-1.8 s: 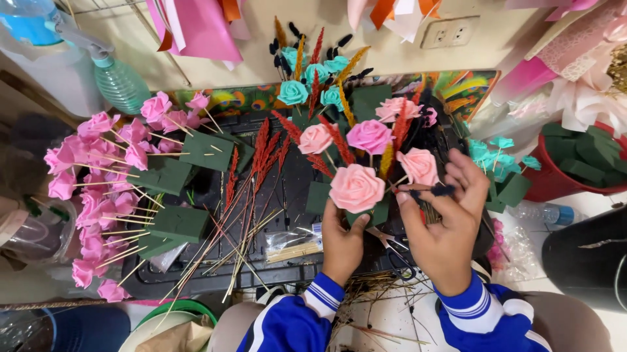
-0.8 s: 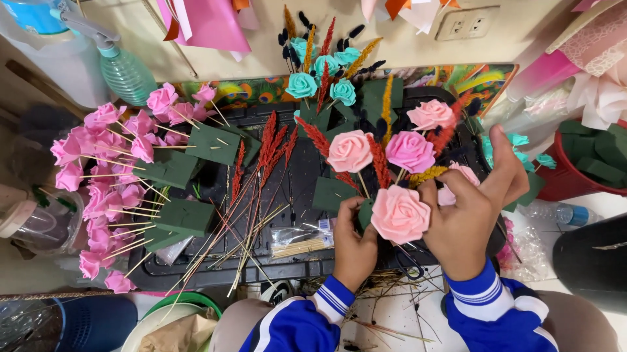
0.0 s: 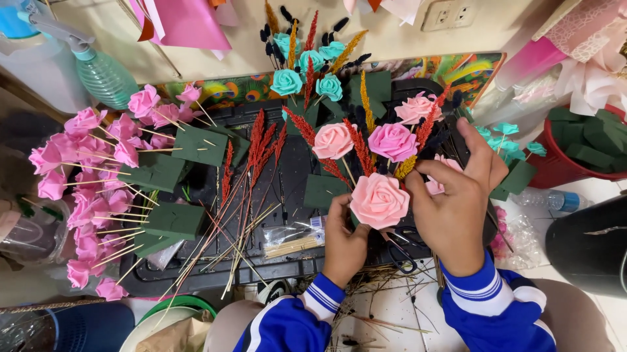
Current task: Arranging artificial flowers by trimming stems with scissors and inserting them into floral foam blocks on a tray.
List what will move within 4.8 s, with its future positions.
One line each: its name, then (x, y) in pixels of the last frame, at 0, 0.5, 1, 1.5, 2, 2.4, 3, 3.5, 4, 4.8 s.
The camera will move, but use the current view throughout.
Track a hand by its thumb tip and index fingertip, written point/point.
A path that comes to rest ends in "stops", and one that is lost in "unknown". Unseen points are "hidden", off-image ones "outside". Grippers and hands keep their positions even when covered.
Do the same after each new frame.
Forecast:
right hand: (419, 173)/(411, 170) (419, 175)/(412, 174) (418, 176)/(413, 174) (425, 170)/(421, 171) (425, 170)/(419, 172) (424, 171)/(419, 172) (427, 173)/(422, 176) (433, 167)/(426, 172) (430, 168)/(425, 174) (420, 178)/(417, 184)

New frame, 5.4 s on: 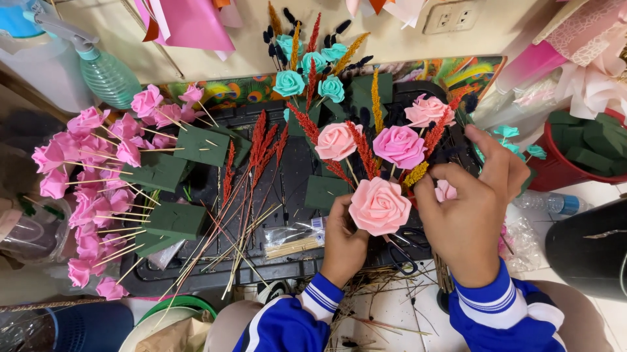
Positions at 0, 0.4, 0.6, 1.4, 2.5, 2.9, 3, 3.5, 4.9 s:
short black dried sprig: (441, 157) (444, 158) (440, 160) (438, 160) (439, 164) (443, 164) (441, 167) (442, 167) (441, 176)
right hand: (430, 174)/(426, 178) (432, 172)/(426, 178) (428, 174)/(422, 178) (426, 172)/(422, 178) (429, 175)/(424, 179) (430, 177)/(431, 175) (431, 176)/(437, 173) (427, 178)/(429, 179) (438, 184)/(444, 167)

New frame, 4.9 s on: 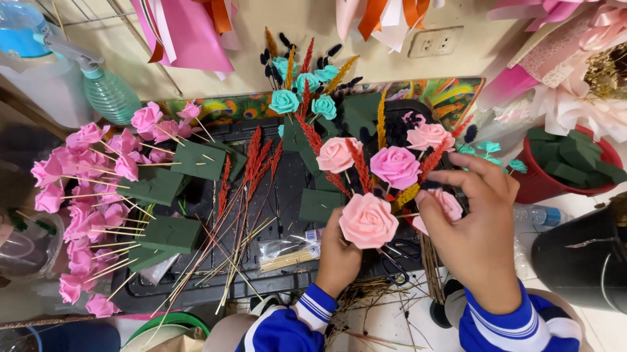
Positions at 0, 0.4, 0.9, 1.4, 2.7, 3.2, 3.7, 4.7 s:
pink rose arrangement in green foam block: (380, 192) (381, 199) (380, 203) (315, 182) (276, 222) stops
scissors with dark blue handles: (389, 256) (389, 256) (389, 256) (389, 256) (383, 240) (388, 238) (405, 252) (429, 244)
bunch of long black dried stems: hidden hidden hidden hidden (342, 186) (337, 184) (331, 200) (355, 168)
left hand: (373, 234)/(361, 202) (378, 235)/(362, 212) (379, 239)/(359, 216) (315, 222)/(305, 206) (351, 255)/(339, 249) (343, 259)/(342, 262) (340, 285)/(338, 286) (364, 244)/(362, 238)
right hand: (425, 194)/(429, 179) (426, 198)/(429, 192) (428, 198)/(431, 196) (469, 190)/(471, 185) (403, 257)/(389, 241) (407, 257)/(392, 241) (409, 271)/(406, 246) (427, 268)/(415, 239)

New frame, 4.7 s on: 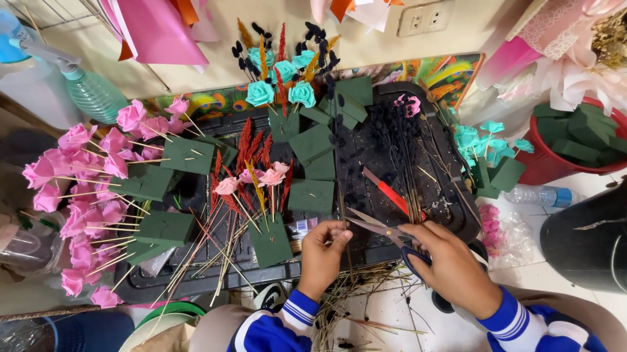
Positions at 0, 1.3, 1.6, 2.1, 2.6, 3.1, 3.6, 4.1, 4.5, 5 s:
scissors with dark blue handles: (393, 234) (390, 234) (390, 234) (393, 233) (406, 215) (399, 198) (401, 196) (397, 210) (388, 220) (384, 226)
bunch of long black dried stems: (339, 156) (351, 144) (357, 148) (360, 154) (356, 140) (406, 139) (380, 138) (382, 135) (409, 138) (411, 137)
left hand: (349, 233)/(348, 227) (344, 232)/(345, 222) (346, 233)/(343, 217) (346, 228)/(333, 217) (349, 232)/(345, 223) (378, 247)/(370, 237) (365, 242)/(358, 235) (349, 235)/(349, 233) (351, 235)/(350, 235) (356, 238)/(354, 238)
right hand: (412, 256)/(399, 227) (412, 254)/(400, 225) (413, 254)/(400, 226) (413, 250)/(399, 222) (398, 232)/(409, 212) (382, 218)/(395, 202) (384, 215)/(398, 199) (381, 229)/(394, 210) (376, 238)/(388, 217) (370, 242)/(382, 221)

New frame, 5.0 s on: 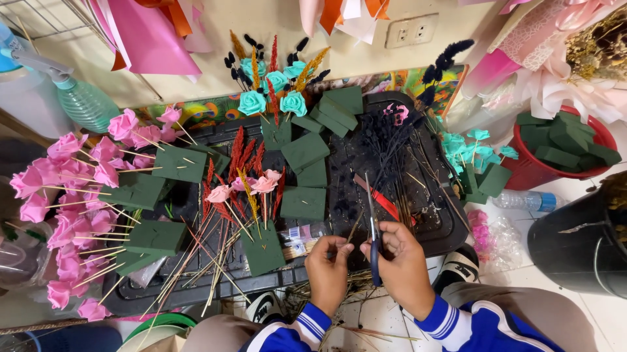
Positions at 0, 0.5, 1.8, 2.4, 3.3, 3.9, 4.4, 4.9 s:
scissors with dark blue handles: (373, 231) (381, 235) (381, 248) (387, 229) (368, 265) (365, 269) (378, 237) (377, 234)
bunch of long black dried stems: (400, 145) (375, 152) (321, 160) (323, 152) (287, 160) (296, 155) (301, 153) (328, 152)
left hand: (348, 244)/(346, 244) (335, 238)/(335, 239) (329, 219)/(343, 219) (324, 220)/(332, 205) (324, 219)/(324, 213) (326, 219)/(324, 208) (322, 221)/(322, 204) (336, 228)/(336, 213)
right hand: (362, 248)/(373, 227) (371, 256)/(380, 234) (380, 273)/(374, 252) (381, 251)/(390, 232) (365, 283)/(368, 276) (360, 281)/(364, 283) (373, 256)/(378, 245) (378, 256)/(384, 231)

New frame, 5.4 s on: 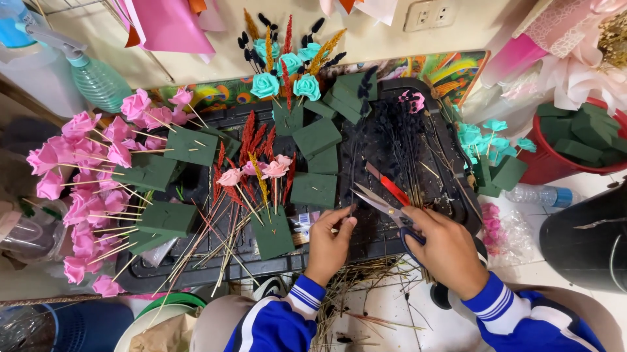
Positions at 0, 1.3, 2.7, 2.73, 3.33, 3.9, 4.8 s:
scissors with dark blue handles: (395, 213) (395, 225) (393, 218) (393, 218) (405, 207) (406, 207) (401, 217)
bunch of long black dried stems: (359, 140) (355, 139) (364, 153) (364, 152) (358, 152) (368, 150) (358, 164)
left hand: (353, 219)/(353, 206) (345, 217)/(351, 205) (347, 215)/(337, 203) (347, 215)/(336, 204) (343, 214)/(346, 209) (348, 220)/(351, 215) (356, 231)/(357, 230)
right hand: (410, 238)/(404, 208) (410, 246)/(400, 221) (418, 233)/(402, 213) (417, 234)/(402, 214) (415, 228)/(412, 202) (419, 227)/(414, 201) (419, 233)/(408, 211)

